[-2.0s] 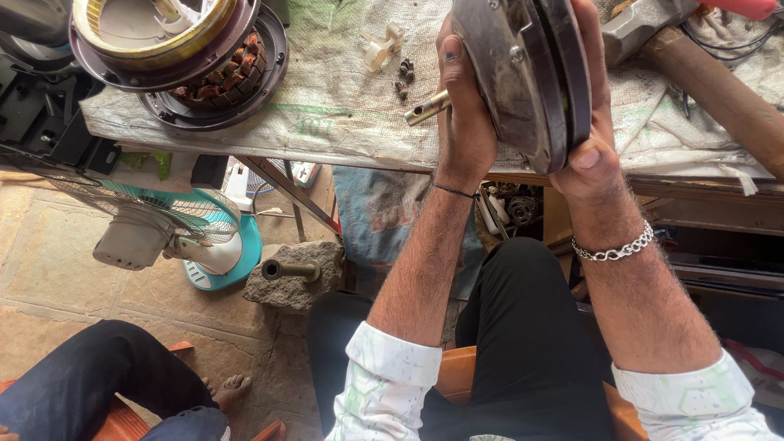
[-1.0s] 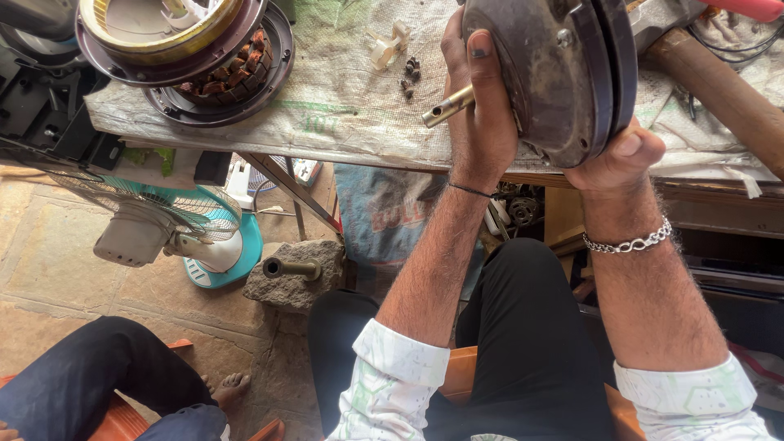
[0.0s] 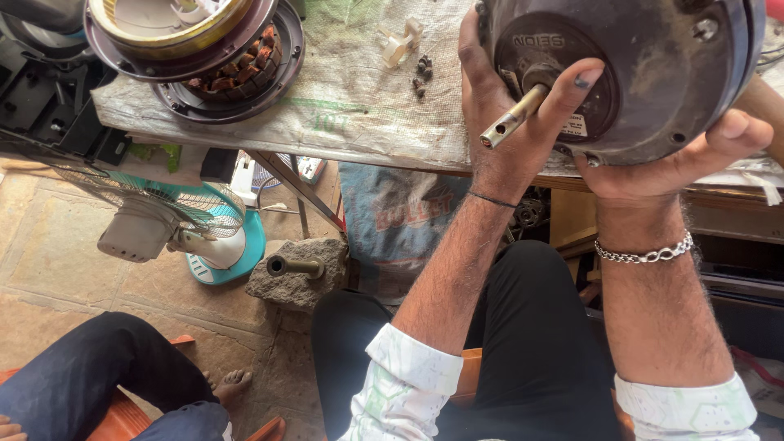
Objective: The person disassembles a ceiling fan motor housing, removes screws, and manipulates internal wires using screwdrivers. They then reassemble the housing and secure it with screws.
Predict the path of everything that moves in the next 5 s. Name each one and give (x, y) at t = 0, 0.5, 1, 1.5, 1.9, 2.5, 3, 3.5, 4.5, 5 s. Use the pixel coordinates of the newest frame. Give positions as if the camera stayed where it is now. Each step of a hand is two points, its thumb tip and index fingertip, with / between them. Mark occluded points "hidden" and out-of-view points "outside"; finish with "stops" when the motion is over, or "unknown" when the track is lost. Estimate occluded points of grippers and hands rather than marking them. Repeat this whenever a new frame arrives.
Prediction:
dark round fan motor housing with shaft: (612, 67) (606, 67) (554, 78) (565, 69) (554, 71) (537, 59) (584, 57) (581, 56) (610, 56) (633, 54)
left hand: (590, 81)/(479, 21) (580, 81)/(470, 10) (473, 74)/(485, 18) (489, 42)/(484, 20) (478, 49)/(513, 30) (460, 33)/outside (501, 28)/(517, 1) (492, 25)/outside (579, 38)/outside (640, 44)/outside
right hand: (736, 126)/(676, 57) (748, 115)/(662, 61) (654, 115)/(561, 84) (650, 121)/(575, 85) (656, 94)/(563, 46) (614, 95)/outside (679, 70)/(595, 41) (680, 82)/(588, 53) (740, 80)/(637, 21) (747, 77)/(706, 14)

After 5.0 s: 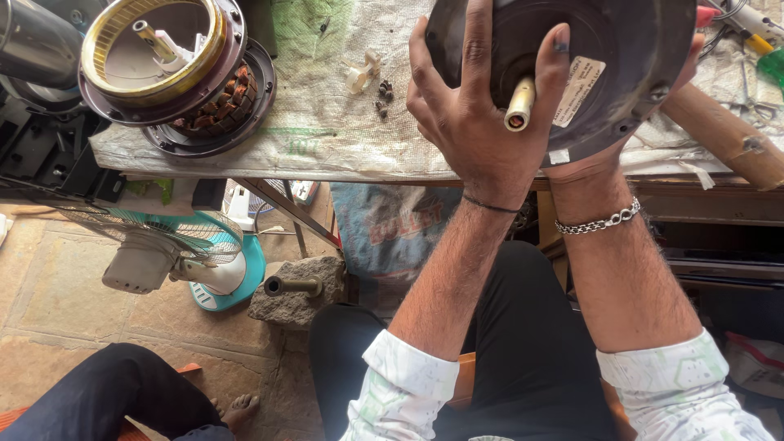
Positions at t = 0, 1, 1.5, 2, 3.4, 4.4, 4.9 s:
dark round fan motor housing with shaft: (564, 67) (554, 65) (492, 56) (422, 54) (409, 61) (405, 56) (407, 65)
hammer with wooden handle: (708, 120) (708, 120) (708, 120) (708, 120) (641, 65) (655, 48) (569, 26)
left hand: (559, 61)/(480, 26) (558, 60)/(478, 29) (430, 52)/outside (383, 56)/(453, 24) (383, 58)/(454, 17) (395, 50)/(462, 12) (401, 54)/(468, 15)
right hand: (675, 78)/(630, 25) (680, 63)/(612, 22) (555, 93)/outside (532, 35)/(563, 5) outside (620, 10)/(595, 18) (545, 36)/(541, 24)

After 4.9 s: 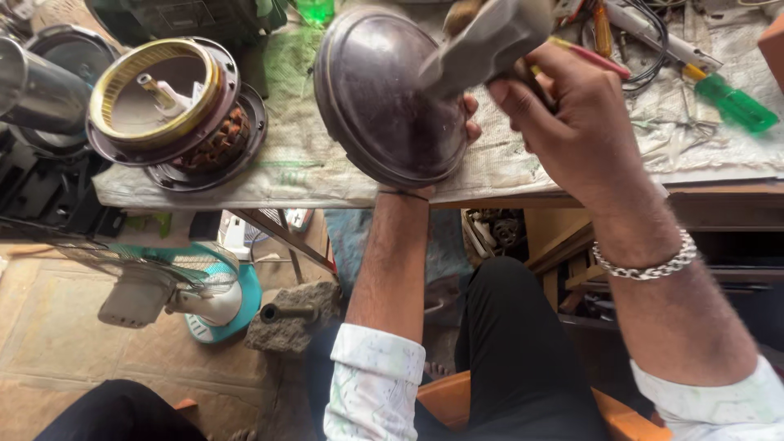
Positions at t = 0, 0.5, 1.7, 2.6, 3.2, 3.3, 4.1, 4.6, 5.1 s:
dark round fan motor housing with shaft: (392, 98) (415, 96) (464, 124) (464, 128) (465, 127) (463, 127) (467, 123) (460, 124) (459, 124)
hammer with wooden handle: (514, 67) (572, 40) (597, 90) (597, 86) stops
left hand: (386, 89)/(443, 54) (379, 83)/(413, 42) (470, 92)/(443, 62) (502, 129)/(446, 60) (501, 124)/(440, 56) (500, 126)/(440, 59) (504, 124)/(444, 66) (501, 124)/(441, 59) (497, 123)/(436, 63)
right hand: (502, 73)/(501, 63) (541, 53)/(557, 40) (553, 93)/(575, 55) (463, 65)/(487, 59) (444, 79)/(448, 64) (442, 84)/(452, 60) (467, 82)/(460, 67) (443, 73)/(461, 51) (504, 43)/(476, 37)

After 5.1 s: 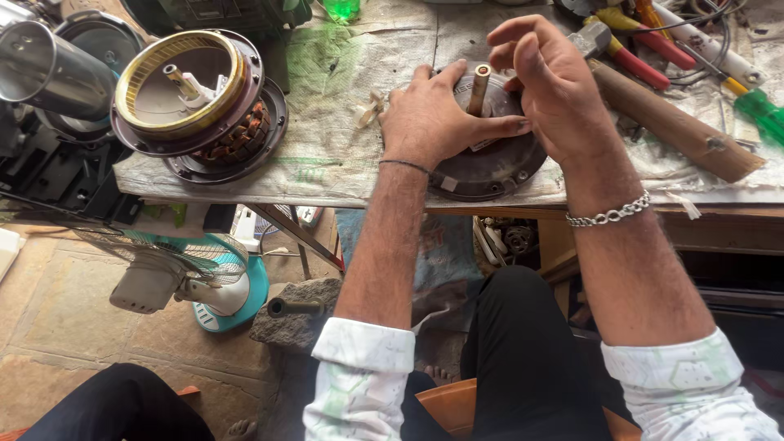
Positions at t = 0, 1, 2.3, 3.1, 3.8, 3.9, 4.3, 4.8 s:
left hand: (520, 137)/(460, 72) (481, 211)/(413, 86) (483, 211)/(416, 90) (482, 217)/(417, 86) (487, 213)/(416, 85) (489, 218)/(423, 88) (378, 117)/(368, 86) (384, 124)/(386, 103)
right hand: (536, 58)/(505, 49) (488, 88)/(472, 68) (461, 95)/(477, 69) (518, 52)/(491, 51) (543, 89)/(538, 74) (547, 86)/(541, 71) stops

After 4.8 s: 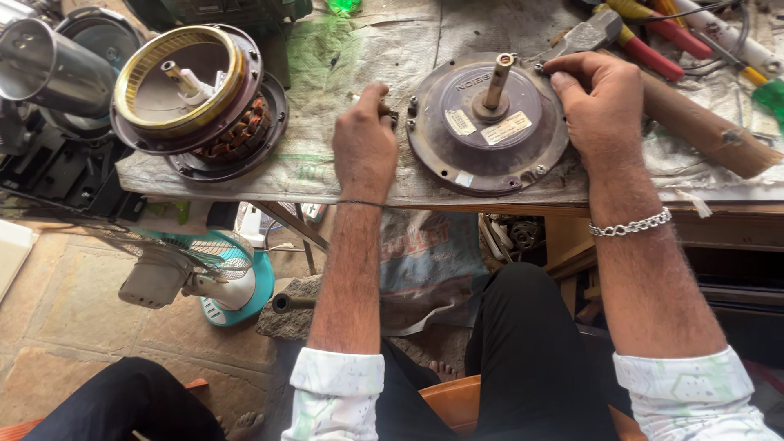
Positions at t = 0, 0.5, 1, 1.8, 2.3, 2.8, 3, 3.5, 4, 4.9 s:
yellow-orange screwdriver: (663, 9) (663, 9) (663, 9) (604, 30) (564, 44) (459, 135) (450, 146) (430, 137) (485, 139) (523, 148)
left hand: (385, 117)/(387, 95) (383, 115)/(386, 111) (381, 110)/(384, 108) (389, 125)/(390, 120) (463, 206)/(423, 97) (462, 200)/(420, 114) (462, 201)/(416, 111) (462, 199)/(423, 107) (485, 204)/(438, 88) (463, 129)/(424, 70)
right hand: (556, 75)/(547, 65) (558, 75)/(548, 67) (577, 68)/(575, 56) (657, 36)/(662, 22) (579, 50)/(588, 24) (446, 157)/(432, 112) (446, 165)/(427, 118) (433, 162)/(421, 111) (475, 157)/(469, 113) (505, 169)/(512, 121)

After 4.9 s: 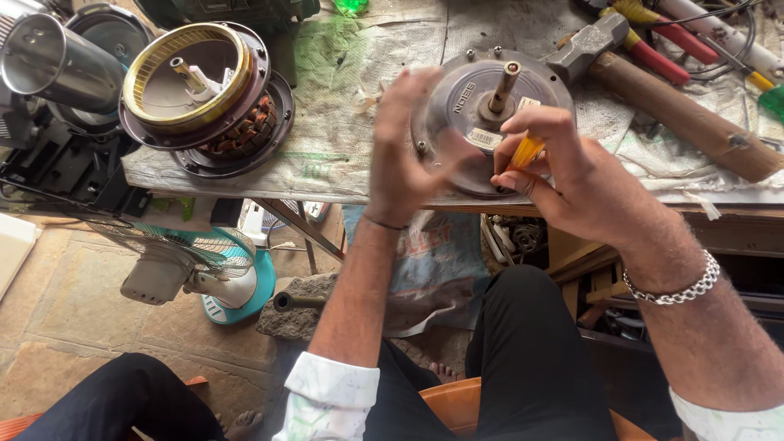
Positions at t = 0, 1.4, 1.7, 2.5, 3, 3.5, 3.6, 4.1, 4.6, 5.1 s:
yellow-orange screwdriver: (526, 152) (589, 89) (584, 78) (564, 86) (572, 87) (573, 80) (613, 22) (602, 8) (600, 13) (598, 16)
small metal screw: hidden hidden (530, 83) hidden hidden hidden (557, 97) stops
left hand: (465, 133)/(428, 74) (440, 107)/(444, 94) (518, 82)/(519, 31) (517, 155)/(441, 55) stops
right hand: (507, 172)/(515, 125) (543, 105)/(545, 89) (517, 101)/(538, 73) (573, 88)/(568, 88) (591, 96)/(564, 76) (566, 98)/(583, 92) (586, 50)/(583, 44) (583, 25)/outside (570, 45)/outside (576, 26)/outside

